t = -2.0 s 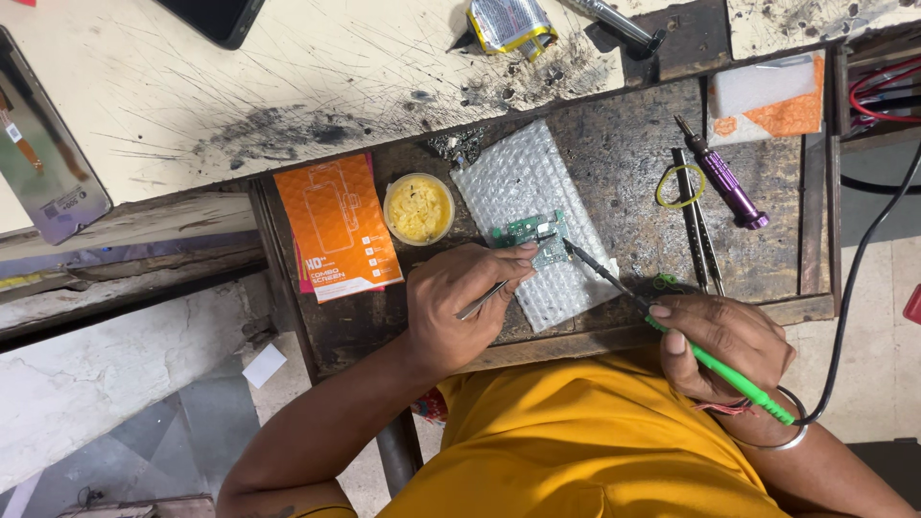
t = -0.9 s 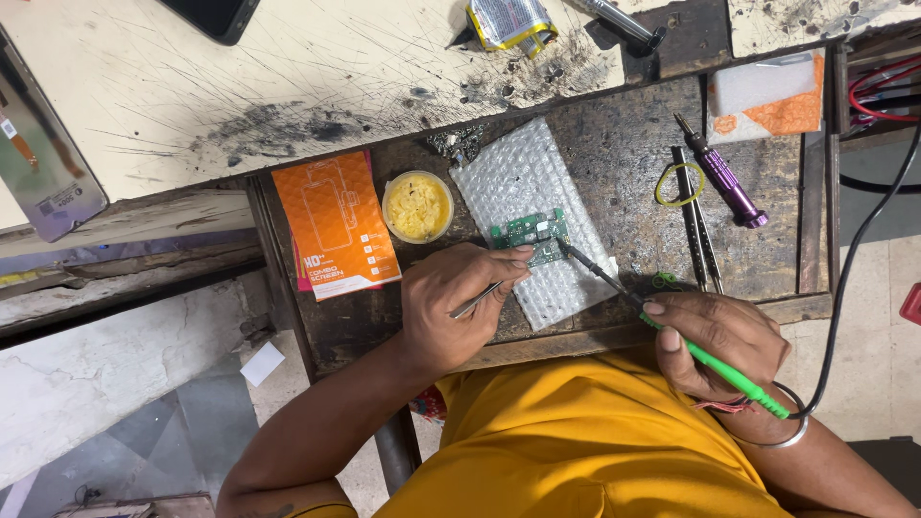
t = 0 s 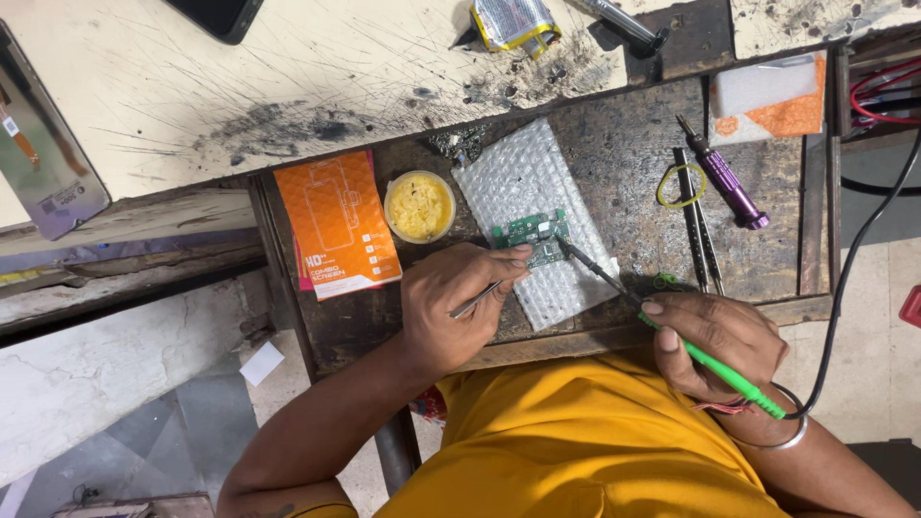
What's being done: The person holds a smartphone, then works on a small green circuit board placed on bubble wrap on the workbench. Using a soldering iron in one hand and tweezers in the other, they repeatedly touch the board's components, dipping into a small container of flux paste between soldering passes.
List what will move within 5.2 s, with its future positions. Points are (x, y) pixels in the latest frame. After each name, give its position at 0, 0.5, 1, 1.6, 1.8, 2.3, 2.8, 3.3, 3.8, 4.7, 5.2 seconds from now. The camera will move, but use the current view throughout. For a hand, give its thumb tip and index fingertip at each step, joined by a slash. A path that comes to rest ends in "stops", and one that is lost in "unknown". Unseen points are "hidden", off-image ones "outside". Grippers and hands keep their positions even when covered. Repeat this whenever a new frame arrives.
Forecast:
green-handled soldering iron: (671, 332) (669, 332) (667, 332) (668, 332) (667, 332) (671, 334) (692, 328) (701, 339) (691, 331) (688, 321) (684, 322)
silver metal tweezers: (495, 285) (492, 285) (493, 284) (492, 285) (493, 285) (493, 285) (479, 289) (442, 278) (446, 284) (501, 275) (502, 278)
small green circuit board: (531, 236) (531, 236) (531, 236) (531, 236) (531, 236) (531, 236) (531, 236) (531, 236) (532, 238) (543, 222) (542, 221)
left hand: (517, 272)/(514, 271) (514, 271)/(514, 269) (515, 272)/(514, 268) (515, 270)/(515, 269) (515, 271)/(515, 270) (514, 272)/(514, 271) (515, 268)/(504, 271) (474, 266)/(461, 262) (481, 275)/(468, 268) (521, 265)/(521, 264) (518, 264)/(522, 265)
right hand: (662, 320)/(657, 309) (659, 321)/(654, 310) (658, 322)/(655, 310) (658, 320)/(653, 309) (658, 321)/(653, 310) (663, 322)/(659, 312) (692, 316)/(681, 296) (711, 329)/(698, 311) (692, 320)/(684, 304) (695, 318)/(684, 298) (684, 314)/(678, 298)

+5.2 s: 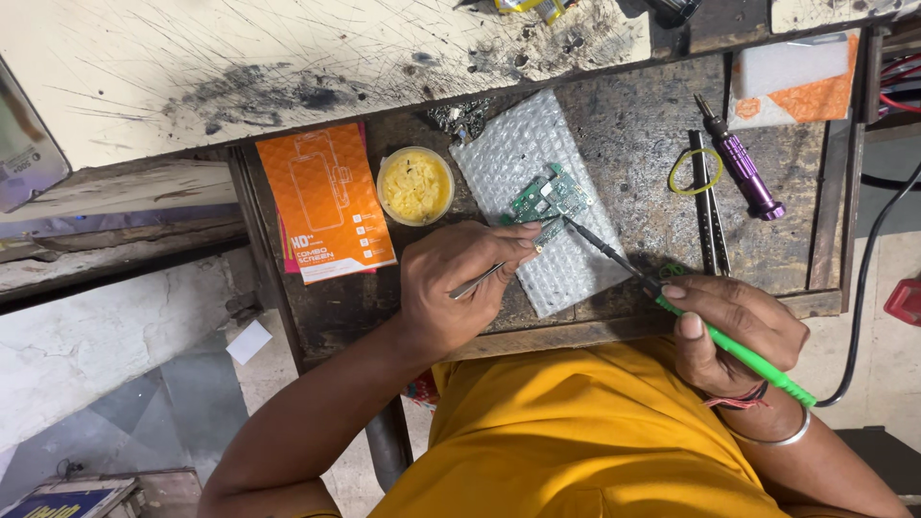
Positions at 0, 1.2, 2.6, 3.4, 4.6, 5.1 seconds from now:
right hand: (689, 306)/(682, 289) (683, 303)/(677, 291) (683, 299)/(674, 285) (680, 296)/(675, 287) stops

